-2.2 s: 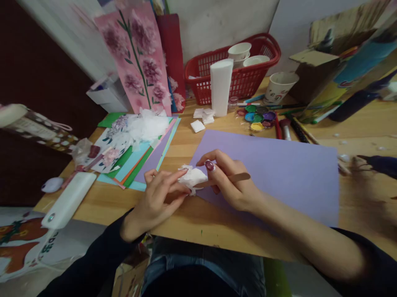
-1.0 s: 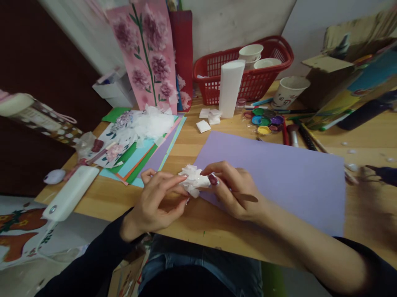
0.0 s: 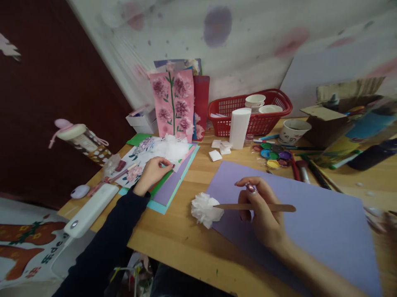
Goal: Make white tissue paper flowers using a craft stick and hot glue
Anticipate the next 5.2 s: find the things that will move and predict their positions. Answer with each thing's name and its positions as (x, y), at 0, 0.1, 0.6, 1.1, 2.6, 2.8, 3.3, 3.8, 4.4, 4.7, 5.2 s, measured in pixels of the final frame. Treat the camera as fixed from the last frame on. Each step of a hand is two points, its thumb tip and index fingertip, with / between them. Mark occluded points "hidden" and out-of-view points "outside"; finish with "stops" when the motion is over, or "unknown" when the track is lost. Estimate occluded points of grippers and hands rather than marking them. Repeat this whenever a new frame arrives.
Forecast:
wooden craft stick: (254, 207) (256, 205) (256, 201) (257, 199) (257, 199) (258, 201) (259, 194) (260, 197) (254, 195) stops
small white tissue square: (176, 166) (178, 166) (212, 198) (211, 197) (211, 198) (211, 198) (213, 196) (214, 197) (215, 198) (211, 195) (209, 190)
left hand: (173, 166)/(171, 168) (175, 166)/(172, 168) (211, 194)/(214, 179) (211, 194)/(212, 176) (213, 204)/(213, 176) (212, 202)/(212, 174) (215, 199)/(207, 168) (216, 198)/(207, 168) (219, 201)/(207, 170) (215, 196)/(204, 168) (214, 192)/(203, 169)
right hand: (248, 185)/(239, 187) (251, 183)/(242, 186) (254, 179)/(245, 182) (254, 178)/(246, 181) (256, 178)/(247, 182) (257, 178)/(247, 183) (260, 176)/(251, 176) (259, 177)/(250, 178) (255, 177)/(246, 178) (254, 178)/(246, 179) (252, 178)/(242, 180)

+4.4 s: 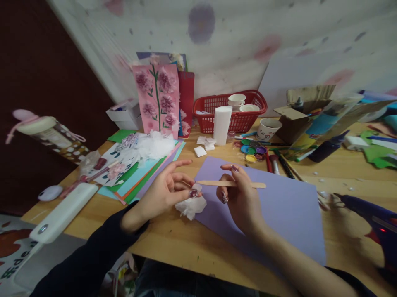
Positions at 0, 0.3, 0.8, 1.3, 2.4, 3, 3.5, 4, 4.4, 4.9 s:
wooden craft stick: (231, 184) (232, 185) (229, 185) (229, 193) (221, 201) (219, 206) (214, 214) (224, 210) (229, 202) (228, 196)
small white tissue square: (197, 189) (193, 186) (191, 182) (188, 194) hidden hidden hidden hidden hidden hidden
left hand: (199, 191)/(191, 164) (196, 187)/(188, 162) (195, 183)/(186, 162) (187, 197)/(175, 169) (183, 210)/(200, 191) (184, 208)/(202, 195) (183, 209)/(198, 197) (176, 211)/(185, 208) (154, 179)/(156, 184) (141, 163)/(142, 161)
right hand: (232, 168)/(225, 170) (231, 169)/(225, 171) (229, 169)/(222, 172) (223, 178)/(214, 176) (213, 185)/(204, 184) (209, 192)/(200, 189) (205, 201)/(196, 195) (213, 193)/(205, 189) (221, 185)/(213, 182) (223, 180)/(216, 178)

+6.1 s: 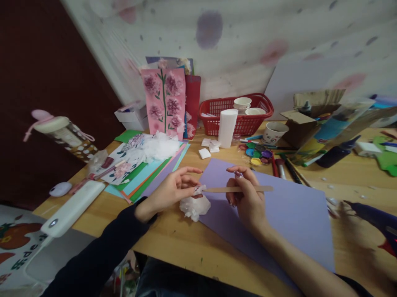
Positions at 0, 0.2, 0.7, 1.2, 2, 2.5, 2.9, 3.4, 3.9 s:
wooden craft stick: (236, 190) (236, 190) (239, 190) (238, 191) (235, 196) (235, 197) (232, 200) (225, 208) (220, 211)
small white tissue square: (200, 190) (198, 190) (200, 192) (199, 191) (196, 206) (195, 208) hidden hidden hidden
left hand: (203, 193)/(201, 174) (200, 184)/(200, 173) (200, 194)/(197, 171) (200, 185)/(199, 170) (193, 206)/(192, 175) (188, 207)/(192, 176) (189, 209)/(205, 184) (187, 209)/(203, 190) (187, 210)/(202, 192)
right hand: (236, 174)/(230, 172) (236, 175)/(230, 172) (239, 175)/(233, 172) (236, 175)/(230, 174) (229, 183)/(223, 177) (228, 182)/(221, 178) (226, 185)/(219, 181) (217, 194)/(208, 190) (212, 197)/(204, 193)

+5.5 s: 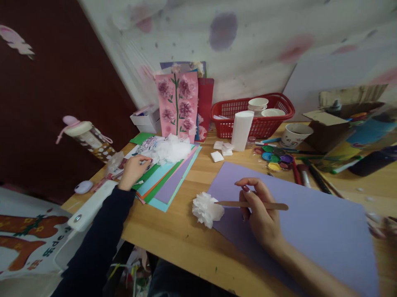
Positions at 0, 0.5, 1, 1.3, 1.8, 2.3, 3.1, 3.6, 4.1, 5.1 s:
wooden craft stick: (251, 205) (248, 206) (247, 207) (247, 206) (251, 203) (254, 201) (253, 201) (258, 197) (256, 201) (252, 201)
small white tissue square: hidden hidden hidden (158, 163) (176, 166) (214, 193) (216, 201) (215, 201) (214, 203) (213, 208)
right hand: (245, 186)/(237, 186) (243, 190)/(235, 188) (241, 191)/(234, 189) (241, 191)/(234, 189) (246, 187)/(239, 184) (249, 185)/(243, 181) (250, 184)/(244, 180) (257, 181)/(251, 178) (252, 184)/(246, 180) (247, 187)/(242, 181)

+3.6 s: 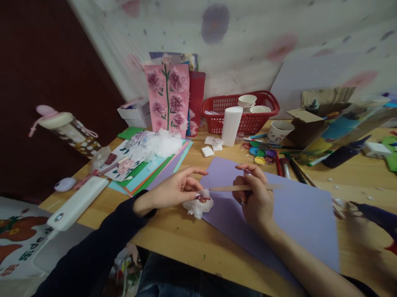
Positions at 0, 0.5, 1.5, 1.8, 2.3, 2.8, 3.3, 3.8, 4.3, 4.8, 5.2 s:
wooden craft stick: (244, 187) (242, 191) (238, 192) (242, 189) (243, 187) (242, 188) (232, 203) (226, 206) (240, 197) (255, 238) (238, 235)
white tissue paper flower: (198, 205) (198, 205) (198, 205) (198, 205) (198, 205) (198, 205) (198, 205) (198, 205) (198, 205) (200, 193) (197, 183)
small white tissue square: (205, 193) (204, 195) (203, 200) (203, 205) hidden hidden hidden hidden hidden hidden hidden
left hand: (204, 197)/(207, 177) (205, 197)/(208, 173) (201, 199)/(200, 170) (201, 201)/(208, 173) (196, 200)/(210, 175) (196, 203)/(214, 183) (194, 205)/(212, 183) (192, 205)/(209, 186) (187, 219)/(189, 178) (187, 195)/(192, 172) (180, 179)/(183, 164)
right hand: (243, 173)/(238, 170) (239, 175)/(234, 172) (235, 178)/(230, 173) (240, 176)/(236, 171) (240, 176)/(237, 171) (240, 178)/(235, 171) (226, 190)/(219, 184) (219, 194)/(212, 189) (233, 178)/(227, 176) (254, 234)/(232, 219) (236, 234)/(221, 216)

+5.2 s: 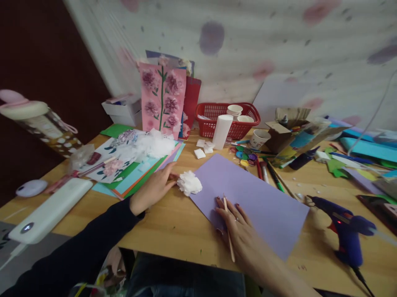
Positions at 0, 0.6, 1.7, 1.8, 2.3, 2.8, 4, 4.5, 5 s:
wooden craft stick: (229, 229) (198, 235) (245, 176) (246, 178) (240, 170) (231, 175) stops
white tissue paper flower: (189, 183) (192, 171) (194, 169) stops
large purple paper sheet: (248, 202) (228, 224) (219, 208) stops
small white tissue square: hidden hidden (160, 147) (161, 145) (177, 144) (200, 176) (200, 178) (187, 162) (191, 169)
left hand: (175, 180)/(178, 165) (174, 176)/(179, 160) (160, 146)/(157, 145) (159, 143)/(157, 145) (173, 147)/(170, 148) (197, 175)/(198, 164) (198, 176)/(201, 166) (188, 161)/(185, 150) (188, 169)/(188, 152)
right hand: (227, 228)/(214, 213) (191, 234)/(186, 216) (241, 166)/(228, 168) (242, 168)/(228, 169) (235, 164)/(231, 168) (226, 169)/(224, 177) (226, 168)/(224, 177) (228, 167)/(226, 175) (224, 167)/(222, 175)

